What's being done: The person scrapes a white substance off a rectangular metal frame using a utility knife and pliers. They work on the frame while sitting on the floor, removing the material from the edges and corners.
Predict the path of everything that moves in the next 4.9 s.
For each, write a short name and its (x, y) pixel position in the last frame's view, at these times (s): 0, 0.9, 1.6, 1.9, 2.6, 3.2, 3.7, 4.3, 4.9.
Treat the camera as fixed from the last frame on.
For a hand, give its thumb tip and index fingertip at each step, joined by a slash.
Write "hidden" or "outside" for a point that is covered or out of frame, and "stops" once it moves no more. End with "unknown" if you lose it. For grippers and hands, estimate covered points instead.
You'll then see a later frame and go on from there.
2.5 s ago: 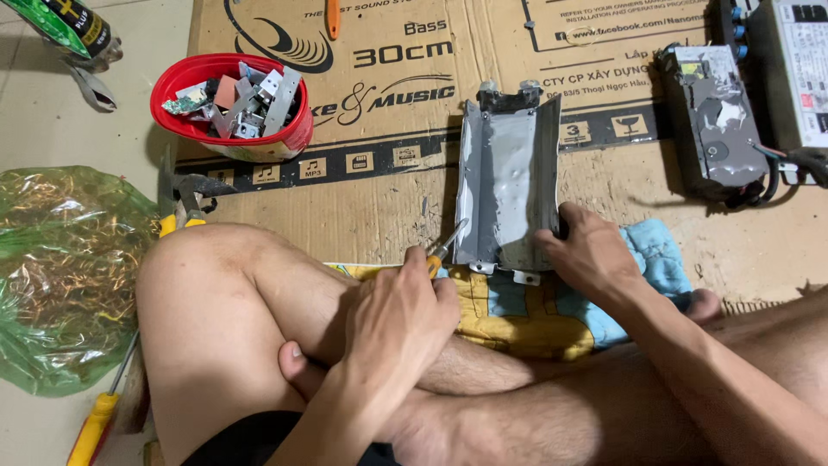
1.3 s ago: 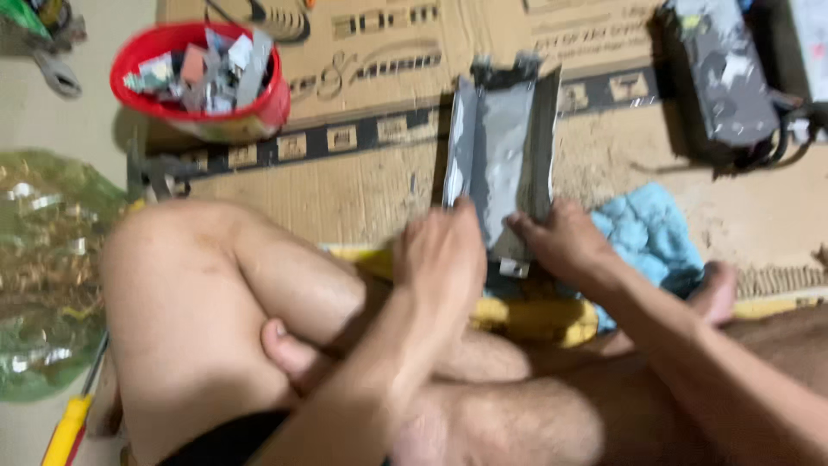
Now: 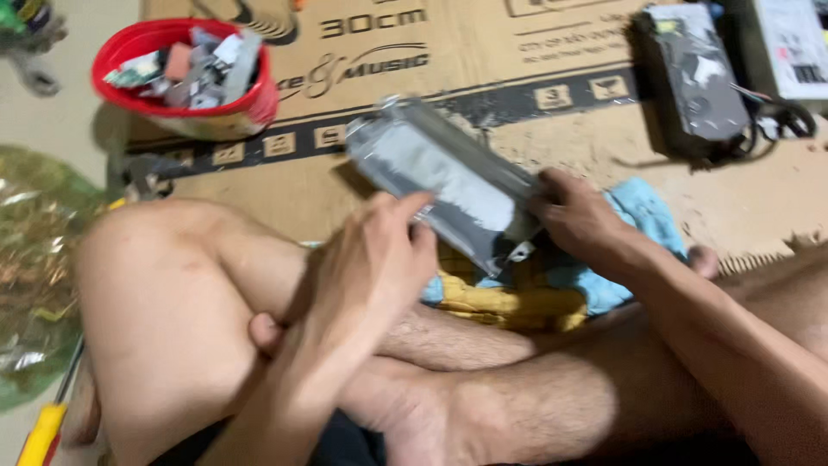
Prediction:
gray rectangular metal casing: (442, 181) (435, 172) (444, 180) (447, 186) (448, 184) (456, 177) (463, 174) (460, 167) (457, 170)
left hand: (420, 228)/(434, 190) (496, 238)/(499, 235) (463, 213)/(473, 217) (434, 200)/(439, 215) (412, 202)/(417, 205) (392, 149)/(397, 162) (414, 151)/(427, 174) (391, 126)/(406, 158) (405, 144)/(417, 168)
right hand: (535, 202)/(537, 209) (531, 201)/(532, 195) (531, 200)/(533, 190) (529, 200)/(532, 190) (526, 201)/(530, 185) (519, 193)/(518, 201) (528, 188)/(526, 205) (527, 184)/(522, 204) (529, 188)/(530, 213)

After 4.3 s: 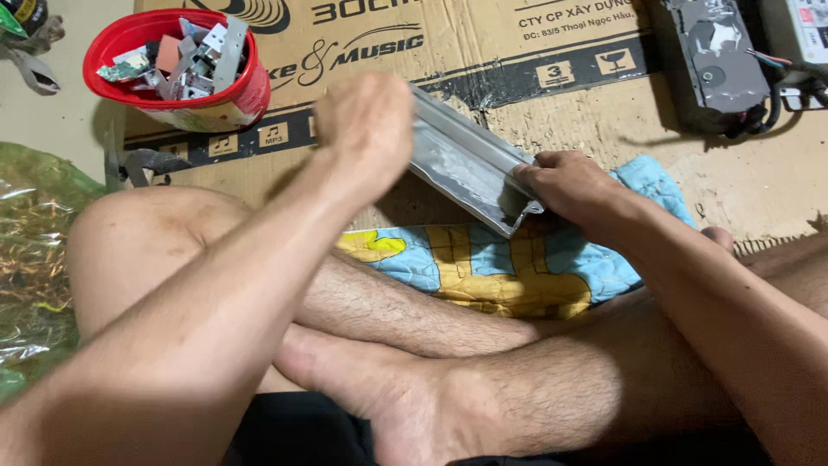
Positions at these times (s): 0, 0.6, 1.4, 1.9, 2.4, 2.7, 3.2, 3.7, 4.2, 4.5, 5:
gray rectangular metal casing: (442, 153) (441, 157) (437, 153) (438, 150) (436, 146) (438, 150) (446, 162) (481, 163) (515, 140) (516, 139) (505, 137)
small orange-handled screwdriver: hidden hidden hidden hidden hidden hidden hidden (383, 165) (401, 199) (414, 225) (422, 225)
left hand: (369, 112)/(385, 144) (383, 130)/(395, 154) (350, 103)/(366, 125) (385, 107)/(377, 110) (392, 105)/(388, 107) (395, 104)/(396, 106) (363, 130)/(334, 109) (379, 192)/(376, 192) (430, 206)/(421, 240) (405, 239)/(418, 238) (416, 232)/(429, 231)
right hand: (512, 169)/(508, 190) (515, 172)/(517, 199) (512, 169)/(525, 199) (512, 167)/(520, 198) (513, 164)/(522, 197) (505, 179)/(518, 203) (508, 151)/(522, 162) (524, 182)/(533, 210) (517, 197)/(539, 190) (523, 198)/(551, 164) (519, 196)/(520, 190)

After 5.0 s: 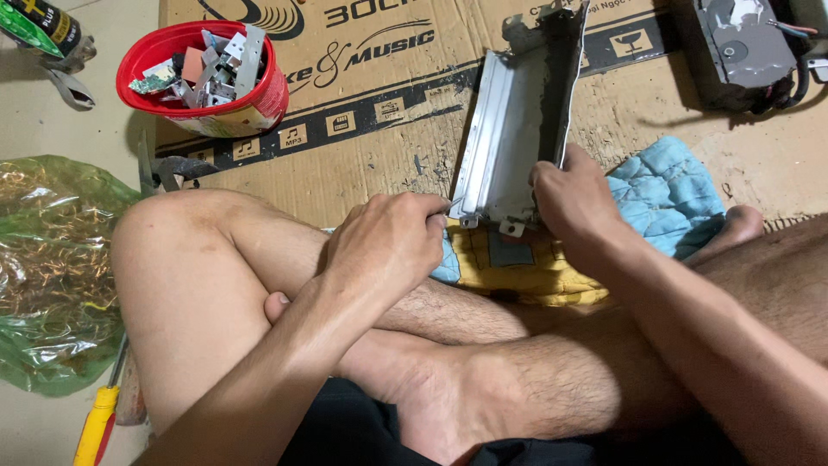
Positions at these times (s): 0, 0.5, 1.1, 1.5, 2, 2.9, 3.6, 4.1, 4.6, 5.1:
gray rectangular metal casing: (520, 123) (512, 111) (486, 111) (479, 111) (470, 110) (466, 109) (470, 112) (483, 108) (473, 108) (483, 111)
small orange-handled screwdriver: (440, 212) (413, 165) (402, 150) (418, 152) (429, 156) (401, 182) (423, 230) (407, 203) stops
left hand: (434, 219)/(447, 218) (424, 177)/(413, 150) (425, 158)/(422, 158) (435, 157)/(432, 161) (453, 160)/(446, 160) (420, 180)/(422, 175) (430, 241)/(445, 224) (423, 218)/(430, 198) (430, 217)/(434, 195) (424, 210)/(428, 192)
right hand: (536, 181)/(536, 176) (547, 164)/(547, 154) (543, 183)/(546, 172) (541, 182)/(544, 171) (535, 182)/(538, 172) (525, 173)/(530, 162) (518, 165)/(525, 154) (520, 166)/(523, 157) (523, 164)/(525, 156) (526, 163)/(529, 152)

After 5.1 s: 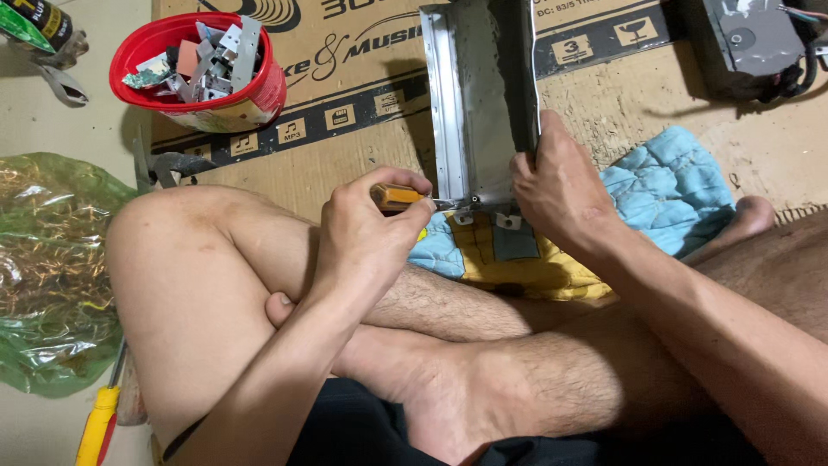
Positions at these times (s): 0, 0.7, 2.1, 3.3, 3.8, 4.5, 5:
gray rectangular metal casing: (483, 104) (478, 104) (470, 106) (480, 103) (486, 114) (476, 131) (475, 131)
small orange-handled screwdriver: (411, 199) (400, 187) (417, 210) (422, 205) (409, 164) (373, 185) (386, 183)
left hand: (425, 206)/(429, 188) (420, 200)/(424, 182) (424, 226)/(447, 211) (425, 209)/(447, 197) (423, 178)/(438, 160) (384, 199)/(396, 174) (399, 200)/(408, 178)
right hand: (527, 157)/(530, 145) (524, 159)/(526, 150) (513, 159)/(516, 146) (518, 161)/(519, 152) (512, 169)/(512, 165) (519, 172)/(527, 163) (509, 177)/(517, 168)

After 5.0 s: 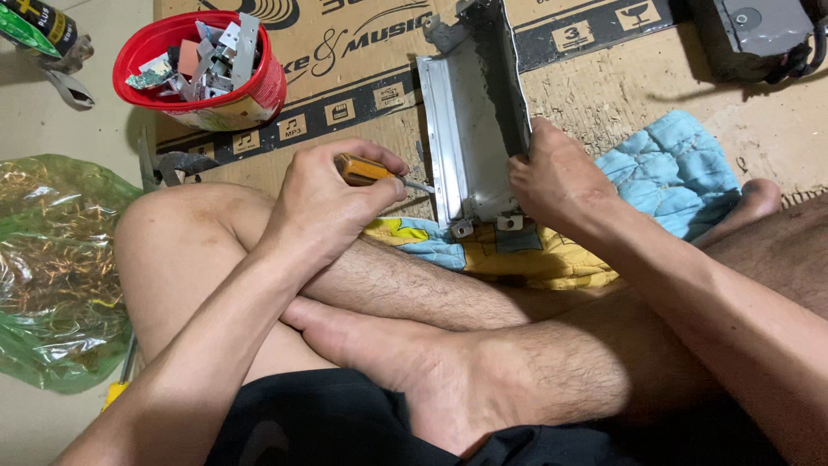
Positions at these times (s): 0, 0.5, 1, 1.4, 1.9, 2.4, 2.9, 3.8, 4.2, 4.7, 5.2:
gray rectangular metal casing: (475, 122) (477, 117) (483, 113) (480, 113) (481, 117) (480, 111) (465, 104) (458, 114) (453, 111) (439, 125) (434, 127)
small orange-handled screwdriver: (383, 175) (406, 183) (389, 176) (429, 150) (441, 132) (424, 152) (385, 137) (405, 70) (395, 85) (387, 103) (408, 116)
left hand: (396, 191)/(405, 169) (420, 205)/(426, 185) (412, 187)/(414, 167) (445, 164)/(453, 150) (455, 148)/(460, 137) (445, 153)/(443, 151) (413, 141)/(399, 127) (431, 77)/(417, 83) (417, 78)/(406, 87) (407, 104)/(399, 99) (416, 110)/(406, 112)
right hand: (510, 167)/(518, 158) (515, 169)/(524, 163) (520, 161)/(527, 158) (523, 160)/(524, 156) (514, 164)/(522, 157) (520, 155)/(528, 148) (561, 119)/(537, 85) (559, 109)/(531, 100) (572, 119)/(540, 116) (543, 115)/(514, 105) (531, 122)/(508, 108)

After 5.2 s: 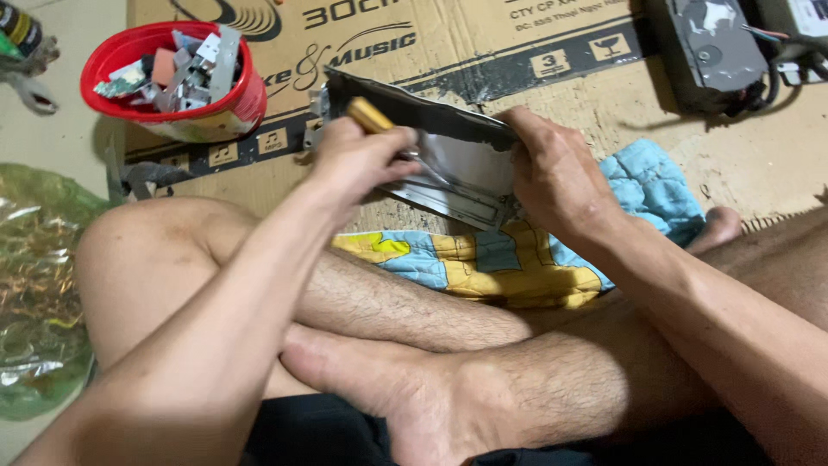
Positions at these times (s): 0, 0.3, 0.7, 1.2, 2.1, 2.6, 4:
small orange-handled screwdriver: (395, 138) (391, 134) (388, 146) (391, 148) (364, 154) (413, 161) (362, 166)
left hand: (403, 133)/(393, 134) (402, 130)/(389, 134) (398, 138)/(384, 148) (404, 140)/(386, 151) (378, 136)/(367, 143) (422, 147)/(403, 156) (374, 148)/(355, 163)

